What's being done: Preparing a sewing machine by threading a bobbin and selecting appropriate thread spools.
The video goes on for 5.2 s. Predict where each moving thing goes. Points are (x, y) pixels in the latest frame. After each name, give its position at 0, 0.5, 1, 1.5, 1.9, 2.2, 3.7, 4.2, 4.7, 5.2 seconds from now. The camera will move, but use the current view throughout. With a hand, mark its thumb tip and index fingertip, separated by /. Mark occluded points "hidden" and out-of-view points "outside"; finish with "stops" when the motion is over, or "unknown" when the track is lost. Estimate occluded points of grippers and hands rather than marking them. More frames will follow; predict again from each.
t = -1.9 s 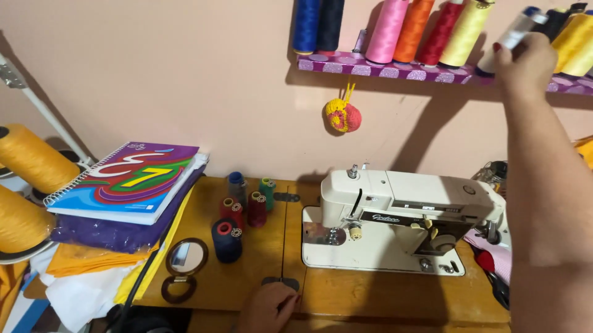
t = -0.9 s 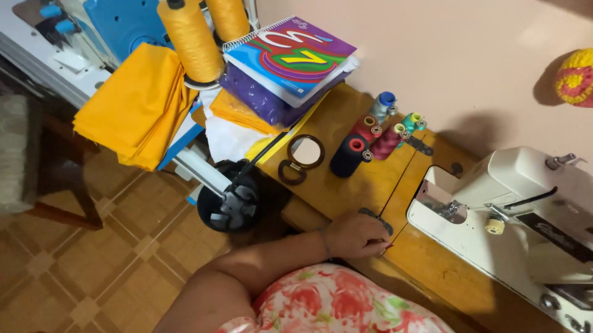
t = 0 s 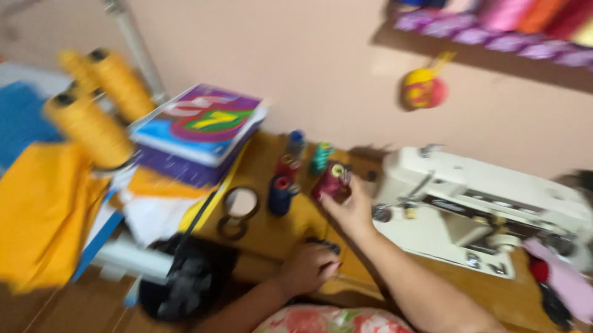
maroon thread spool: (331, 183) outside outside hidden hidden hidden hidden hidden hidden outside
green thread spool: (321, 158) (321, 158) (321, 158) (321, 158) (319, 160) (324, 158) hidden hidden hidden outside
red thread spool: (286, 167) (286, 167) (286, 167) (286, 167) (286, 167) (286, 167) (286, 167) (286, 167) (293, 172) (302, 177)
left hand: (338, 265)/(333, 269) (341, 263)/(332, 271) (338, 262)/(335, 267) (342, 264)/(334, 267) (340, 266)/(332, 272) (339, 267)/(331, 273) (338, 268)/(325, 276) (338, 269)/(328, 277) (314, 252)/(309, 244) (296, 212)/(277, 186)
right hand: (322, 195)/(339, 178) outside outside unknown

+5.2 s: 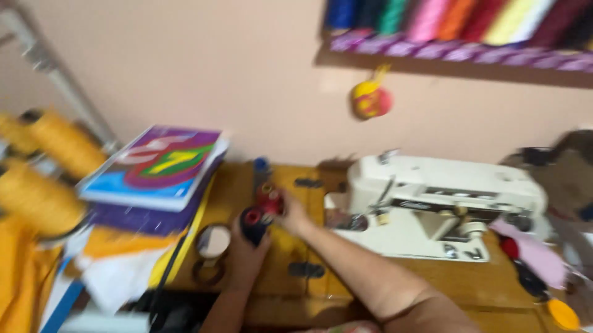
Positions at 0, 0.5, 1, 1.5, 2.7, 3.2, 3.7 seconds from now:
red thread spool: (270, 199) (431, 190) (592, 86) outside outside outside outside
left hand: (268, 235)/(245, 213) (269, 237)/(253, 219) (271, 237)/(250, 217) (269, 237)/(250, 219) (270, 236)/(250, 217) (271, 238)/(251, 217) (274, 239)/(256, 221)
right hand: (266, 216)/(272, 191) (414, 210)/(417, 182) (557, 102)/(587, 84) outside (577, 40)/outside (578, 47)/outside (578, 48)/outside

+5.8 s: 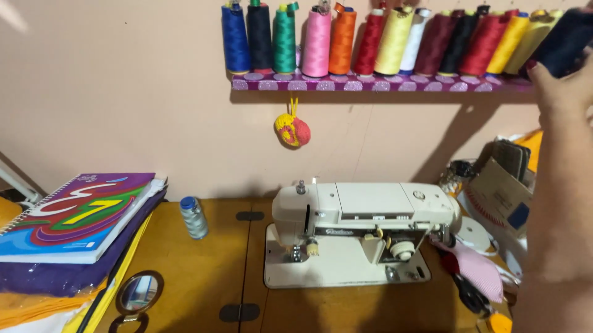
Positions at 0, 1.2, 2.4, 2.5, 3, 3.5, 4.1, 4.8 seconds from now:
navy thread spool with red core: (562, 44) (496, 48) (375, 46) (376, 45) (373, 45) (366, 44) stops
right hand: (532, 59)/(576, 45) (465, 69)/(502, 56) (360, 70)/(384, 60) (360, 70)/(387, 60) (356, 69)/(387, 61) (346, 69)/(381, 60) (343, 70)/(378, 63) (344, 70)/(372, 66)

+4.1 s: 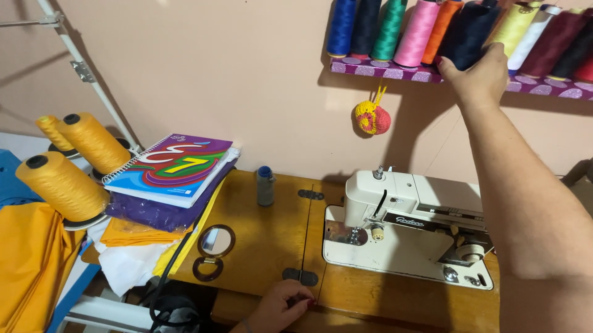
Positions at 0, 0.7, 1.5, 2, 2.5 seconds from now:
left hand: (309, 301)/(314, 302) (308, 303)/(314, 302) (309, 300)/(313, 301) (310, 299)/(315, 296) (278, 197)/(246, 176)

